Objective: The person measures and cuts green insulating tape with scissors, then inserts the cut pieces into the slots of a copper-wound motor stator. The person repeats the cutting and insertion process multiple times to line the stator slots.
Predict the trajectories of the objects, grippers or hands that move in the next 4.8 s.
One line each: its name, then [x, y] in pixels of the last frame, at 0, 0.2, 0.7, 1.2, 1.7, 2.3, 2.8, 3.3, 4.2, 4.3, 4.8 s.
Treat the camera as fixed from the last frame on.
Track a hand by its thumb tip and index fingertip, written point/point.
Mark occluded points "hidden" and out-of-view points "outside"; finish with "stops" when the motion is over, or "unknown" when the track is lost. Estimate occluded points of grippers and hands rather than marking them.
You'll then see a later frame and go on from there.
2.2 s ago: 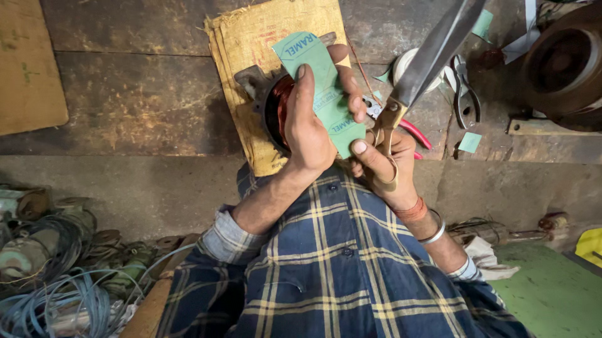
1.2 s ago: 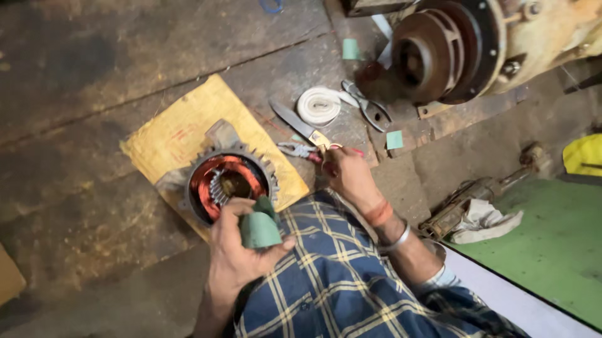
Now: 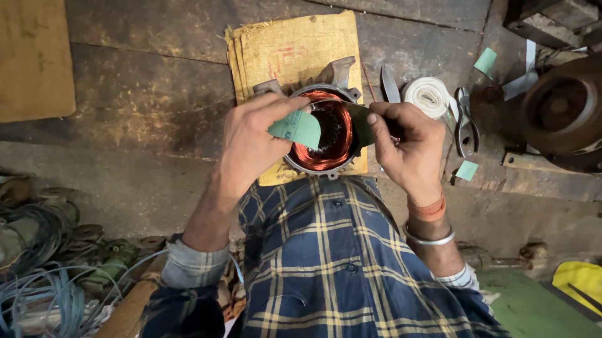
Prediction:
stack of green insulating paper strips: [295, 128] [292, 131] [289, 125] [288, 126] [318, 144] [321, 155] [272, 144] [285, 116] [289, 138] [289, 137] [296, 137]
single green insulating paper strip: [346, 108] [337, 105] [319, 97] [308, 91] [317, 110] [307, 107] [329, 97] [329, 104] [327, 118] [329, 115] [334, 115]
left hand: [290, 133]/[305, 99] [289, 132]/[302, 100] [278, 128]/[288, 94] [310, 127]/[282, 115] [352, 177]/[290, 122] [346, 175]/[300, 128] [302, 139]/[271, 113] [296, 120]/[290, 105] [287, 144]/[289, 133] [291, 138]/[291, 123] [293, 140]/[299, 124]
right hand: [373, 115]/[375, 111] [367, 120]/[367, 115] [349, 109]/[347, 98] [326, 105]/[316, 93] [339, 100]/[332, 89] [335, 100]/[326, 90] [352, 102]/[347, 91] [353, 110]/[352, 114] [354, 140]/[347, 134] [354, 136]/[356, 129] [363, 136]/[362, 131]

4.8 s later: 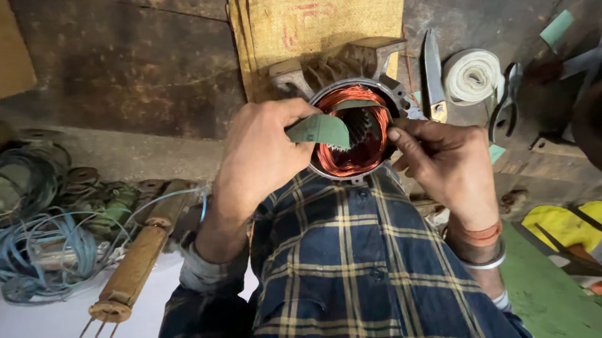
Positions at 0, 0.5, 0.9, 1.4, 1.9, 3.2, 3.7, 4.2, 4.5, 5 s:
stack of green insulating paper strips: [315, 130] [311, 110] [319, 104] [323, 114] [316, 129] [348, 166] [330, 142] [332, 139] [332, 146] [356, 140]
single green insulating paper strip: [362, 104] [361, 94] [362, 86] [367, 89] [370, 92] hidden hidden hidden hidden hidden
left hand: [312, 133]/[319, 112] [314, 122]/[316, 105] [316, 112]/[320, 105] [321, 123]/[314, 121] [318, 128]/[309, 113] [357, 184]/[373, 161] [316, 141]/[328, 138] [301, 129]/[324, 121] [307, 146]/[324, 139] [344, 165]/[344, 152]
right hand: [394, 132]/[393, 123] [390, 122]/[387, 135] [394, 113]/[389, 133] [400, 119]/[399, 124] [391, 118]/[396, 117] [414, 135]/[421, 122] [373, 165]/[368, 154] [378, 162]/[375, 143] [381, 158]/[379, 140] [400, 154]/[397, 136]

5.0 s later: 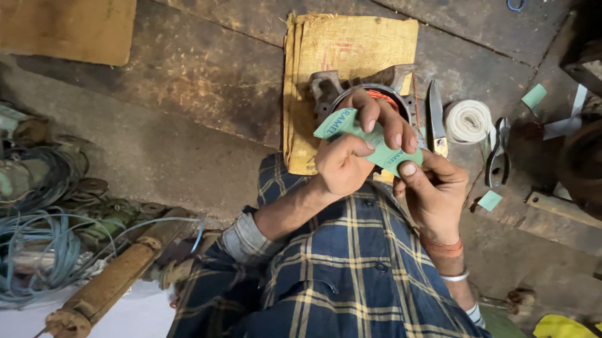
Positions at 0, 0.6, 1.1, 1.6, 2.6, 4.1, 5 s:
stack of green insulating paper strips: [372, 139] [379, 134] [365, 140] [345, 131] [329, 122] [381, 122] [383, 127]
large brass-handled scissors: [439, 136] [439, 136] [439, 136] [439, 136] [439, 136] [441, 186] [438, 190]
left hand: [363, 144]/[364, 130] [367, 130]/[363, 121] [340, 119]/[346, 115] [300, 114]/[306, 109] [387, 125]/[389, 122] [463, 132]/[455, 129] [462, 141]/[450, 142]
right hand: [407, 166]/[405, 152] [423, 159]/[417, 145] [412, 158]/[409, 146] [390, 156]/[387, 144] [453, 146]/[459, 141] [393, 224]/[396, 218] [388, 217]/[395, 220]

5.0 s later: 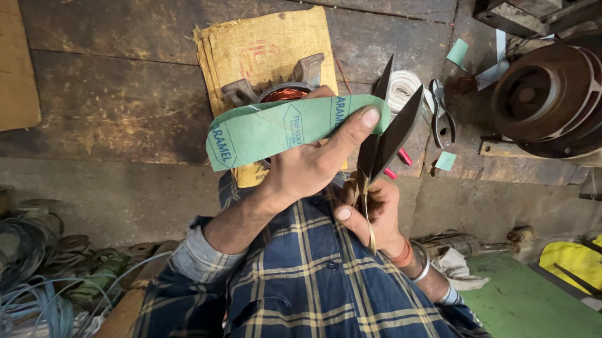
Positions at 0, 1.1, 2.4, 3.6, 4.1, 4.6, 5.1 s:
large brass-handled scissors: [367, 174] [360, 171] [418, 117] [378, 175] [377, 174] [381, 177] [387, 177]
left hand: [370, 123]/[365, 124] [364, 124]/[361, 121] [368, 139]/[374, 123] [377, 142]/[369, 142] [375, 139]/[366, 144] [368, 145]/[369, 138] [369, 147]/[371, 136]
right hand: [340, 208]/[351, 208] [333, 197]/[344, 205] [383, 156]/[372, 156] [348, 213]/[360, 204] [346, 201]/[362, 203] [356, 197]/[382, 207] [369, 218]/[381, 209]

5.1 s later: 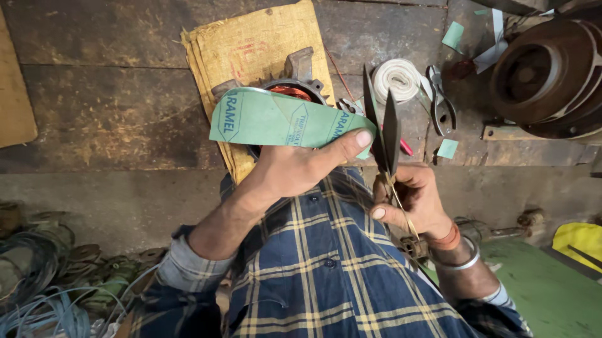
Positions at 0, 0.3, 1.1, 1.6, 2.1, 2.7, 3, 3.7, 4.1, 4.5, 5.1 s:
stack of green insulating paper strips: [294, 122] [296, 122] [290, 117] [310, 106] [310, 96] [311, 86] [317, 116] [339, 175] [350, 156] stops
large brass-handled scissors: [387, 169] [387, 170] [396, 147] [418, 107] [411, 121] [390, 120] [402, 132] [369, 188] [376, 186] [374, 189] [372, 193]
left hand: [364, 140]/[366, 128] [364, 141]/[366, 132] [357, 136]/[357, 126] [356, 114]/[368, 103] [280, 89]/[323, 67] [289, 57]/[323, 80] [317, 97]/[343, 125] [339, 159]/[356, 187] [351, 158]/[362, 195] [353, 162]/[362, 196] [348, 170]/[356, 199]
right hand: [371, 212]/[383, 202] [372, 210]/[390, 199] [395, 188]/[377, 192] [373, 142]/[366, 150] [360, 146]/[356, 147] [347, 154]/[343, 161] [377, 163]/[374, 171] [347, 214]/[346, 215] [354, 214]/[353, 214] [350, 212]/[351, 212] [352, 209]/[353, 209]

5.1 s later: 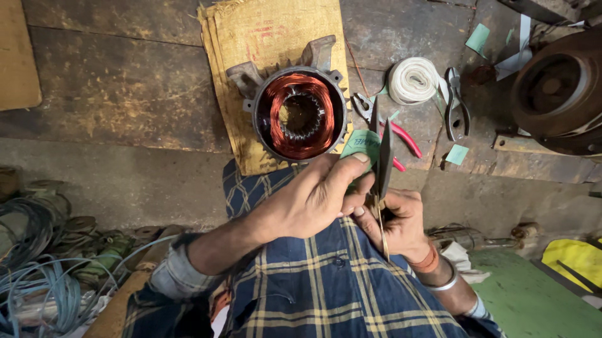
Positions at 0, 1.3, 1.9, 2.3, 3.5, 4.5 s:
stack of green insulating paper strips: [359, 150] [359, 160] [341, 183] [340, 184] [351, 203] [352, 206]
large brass-handled scissors: [378, 192] [399, 179] [398, 180] [395, 177] [424, 180] [429, 183]
left hand: [359, 167]/[363, 197] [352, 188]/[358, 190] [345, 177]/[337, 209] [347, 175]/[338, 207] [374, 181]/[374, 216] [375, 184]/[376, 220]
right hand: [357, 207]/[358, 207] [384, 201]/[413, 204] [390, 204]/[424, 199] [388, 204]/[423, 197] [438, 240]/[451, 214] [440, 237]/[458, 202]

